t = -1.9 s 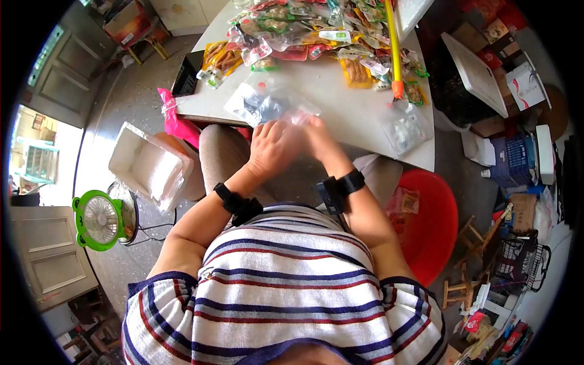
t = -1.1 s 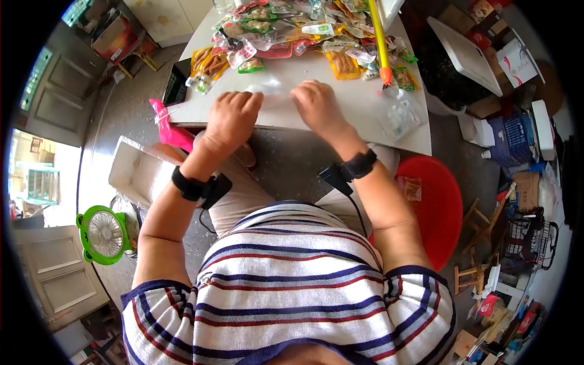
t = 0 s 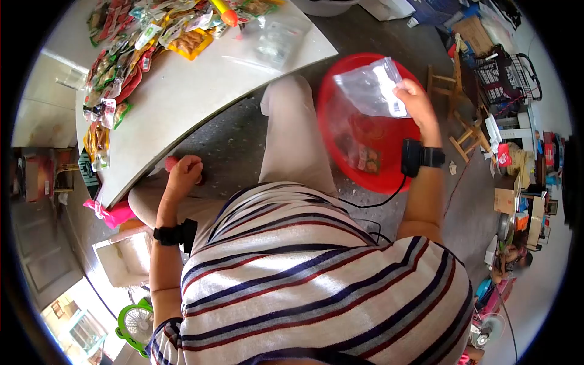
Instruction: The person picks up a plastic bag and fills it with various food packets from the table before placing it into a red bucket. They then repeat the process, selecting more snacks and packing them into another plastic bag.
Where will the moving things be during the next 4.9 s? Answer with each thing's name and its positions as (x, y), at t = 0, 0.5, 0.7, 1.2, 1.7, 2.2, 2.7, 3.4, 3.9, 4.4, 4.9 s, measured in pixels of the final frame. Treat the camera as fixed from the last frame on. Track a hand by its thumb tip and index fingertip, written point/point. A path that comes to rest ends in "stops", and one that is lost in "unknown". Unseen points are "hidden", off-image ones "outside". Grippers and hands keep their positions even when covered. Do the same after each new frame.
clear plastic bag with dark snacks: (372, 89) (378, 149) (406, 147) (387, 147) hidden hidden hidden hidden hidden hidden hidden
clear plastic zip bag: hidden hidden hidden hidden hidden (141, 252) (141, 251) (99, 236) (122, 186) (121, 187) (119, 191)
left hand: (201, 165)/(200, 163) (206, 182)/(204, 178) (207, 182)/(205, 177) (199, 178)/(198, 176) (121, 222)/(117, 219) (148, 255)/(146, 255) (143, 258)/(144, 261) (111, 243)/(115, 252) (150, 183)/(152, 185) (137, 181)/(143, 181) (126, 184)/(130, 185)
right hand: (394, 89)/(392, 90) (394, 147)/(394, 148) (412, 150)/(414, 153) (379, 138)/(378, 137) (296, 77)/(296, 68) (279, 91)/(277, 82) (271, 92)/(272, 86) (173, 147)/(173, 142) (138, 176)/(140, 176) (137, 169)/(139, 172) (127, 167)/(129, 172)

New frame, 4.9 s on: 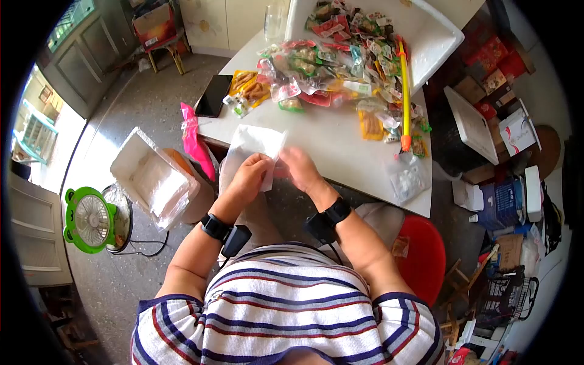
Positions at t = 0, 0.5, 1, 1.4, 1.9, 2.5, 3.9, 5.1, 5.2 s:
clear plastic zip bag: (255, 152) (262, 154) (261, 155) (264, 151) (241, 121) (242, 128) (299, 136) stops
dark snack packet with white and red label: (284, 84) (284, 84) (284, 84) (284, 84) (284, 84) (280, 81) (343, 168) (328, 155) (323, 155)
left hand: (271, 159)/(272, 163) (269, 159)/(271, 161) (284, 168)/(282, 168) (277, 165)/(275, 165) (269, 153)/(273, 143) (269, 153)/(271, 143) (304, 155)/(301, 152) (295, 155)/(293, 148) (297, 157)/(296, 151)
right hand: (283, 151)/(276, 153) (288, 151)/(280, 154) (288, 160)/(283, 163) (293, 157)/(287, 160) (290, 139)/(289, 139) (295, 90)/(298, 90) (362, 166)/(361, 163) (340, 153)/(336, 148) (339, 152)/(335, 148)

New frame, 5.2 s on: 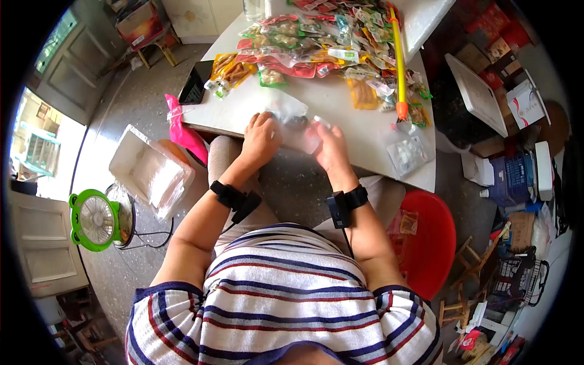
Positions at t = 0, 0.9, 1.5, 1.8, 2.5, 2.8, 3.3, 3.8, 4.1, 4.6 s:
clear plastic zip bag: (274, 111) (270, 112) (274, 115) (274, 115) (274, 115) (274, 115) (275, 116) (279, 118) (267, 119) (260, 120)
dark snack packet with white and red label: (301, 128) (283, 113) (281, 115) (281, 115) (281, 115) (281, 115) (282, 116) hidden hidden hidden
dark snack packet with white and red label: hidden hidden hidden (282, 56) (319, 125) (335, 144) (338, 158) (309, 145) (282, 125) hidden
left hand: (278, 133)/(277, 127) (288, 141)/(289, 138) (287, 75)/(288, 69) (290, 59)/(289, 56) (312, 140)/(315, 138) (320, 165)/(318, 165) (287, 139)/(284, 138) (293, 138)/(288, 139) (290, 147)/(286, 147) (287, 157)/(286, 149)
right hand: (323, 124)/(319, 120) (308, 124)/(305, 125) (325, 124)/(326, 124) (323, 125)/(325, 126) (339, 136)/(321, 131) (352, 152)/(348, 147) (359, 160)/(359, 156) (321, 135)/(316, 130) (300, 133)/(297, 130) (288, 135)/(286, 136)

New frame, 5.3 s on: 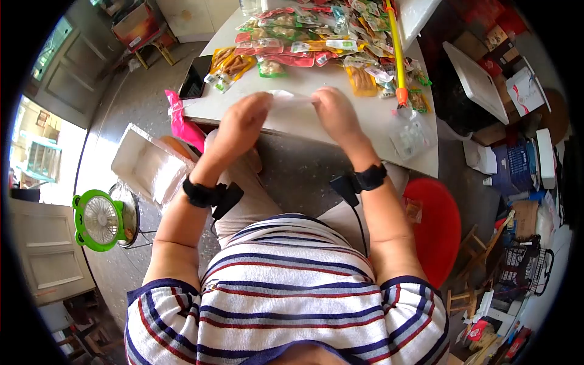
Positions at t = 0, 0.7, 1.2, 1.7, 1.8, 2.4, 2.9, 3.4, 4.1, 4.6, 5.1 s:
clear plastic zip bag: (291, 103) (315, 176) (441, 217) (405, 243) (414, 241) (426, 216) stops
clear plastic zip bag: hidden hidden hidden hidden hidden hidden hidden (170, 175) (169, 176) (196, 118) (264, 108)
left hand: (262, 111)/(269, 100) (337, 165)/(343, 159) (303, 173)/(304, 173) (284, 178)/(283, 177) (284, 179)/(283, 178) (281, 175)/(282, 177) (204, 145)/(203, 143) (167, 186)/(163, 182) (157, 182)/(157, 184) (200, 141)/(194, 128) (266, 108)/(264, 109)
right hand: (316, 100)/(315, 95) (358, 182)/(369, 179) (460, 227)/(460, 224) (415, 246)/(416, 247) (427, 246)/(428, 247) (418, 209)/(420, 201) (412, 190)/(414, 186) (409, 184)/(411, 180) (392, 160)/(394, 154) (299, 135)/(299, 130) (293, 117)/(292, 121)

